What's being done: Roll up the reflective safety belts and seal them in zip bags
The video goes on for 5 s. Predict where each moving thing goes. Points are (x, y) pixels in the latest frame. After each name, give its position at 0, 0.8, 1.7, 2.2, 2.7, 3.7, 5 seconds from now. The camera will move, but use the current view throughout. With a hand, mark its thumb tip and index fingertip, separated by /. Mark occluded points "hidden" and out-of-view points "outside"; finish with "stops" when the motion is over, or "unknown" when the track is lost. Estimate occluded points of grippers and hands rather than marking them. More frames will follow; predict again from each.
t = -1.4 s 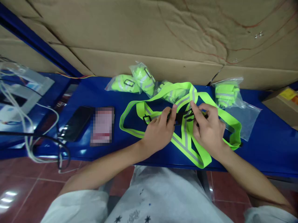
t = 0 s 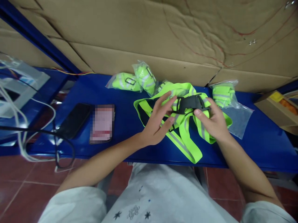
neon green reflective belt with black buckle: (185, 116) (179, 120) (177, 120) (178, 119) (178, 117) (173, 115) (170, 118)
left hand: (175, 122)/(177, 98) (181, 122)/(177, 111) (175, 108)/(179, 122) (183, 126)/(181, 123) (183, 129)/(181, 122) (182, 131)/(186, 139) (182, 134)/(189, 131)
right hand: (193, 111)/(192, 103) (193, 129)/(183, 103) (184, 114)/(180, 117) (179, 118)/(172, 111) (174, 131)/(170, 111) (169, 106)/(177, 110) (168, 102)/(169, 98)

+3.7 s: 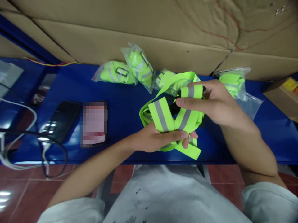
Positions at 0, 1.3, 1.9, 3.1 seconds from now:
neon green reflective belt with black buckle: (177, 115) (172, 117) (173, 119) (175, 109)
left hand: (189, 135)/(194, 143) (188, 137)/(195, 132) (183, 132)/(185, 127) (184, 125)/(180, 126)
right hand: (173, 104)/(182, 108) (169, 97)/(170, 92) (175, 101)/(173, 93) (169, 95)/(171, 88)

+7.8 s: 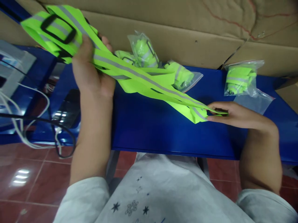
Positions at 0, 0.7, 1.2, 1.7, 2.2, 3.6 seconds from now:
neon green reflective belt with black buckle: (112, 67) (182, 97) (194, 127) (226, 115) (220, 108) (211, 108)
left hand: (85, 39)/(92, 33) (187, 102)/(188, 104) (201, 135)/(197, 139) (191, 132)/(199, 115) (188, 109)/(190, 92) (176, 99)/(175, 98)
right hand: (207, 121)/(205, 114) (221, 99)/(220, 73) (189, 126)/(185, 113) (269, 83)/(244, 81) (279, 72)/(252, 63) (297, 70)/(267, 64)

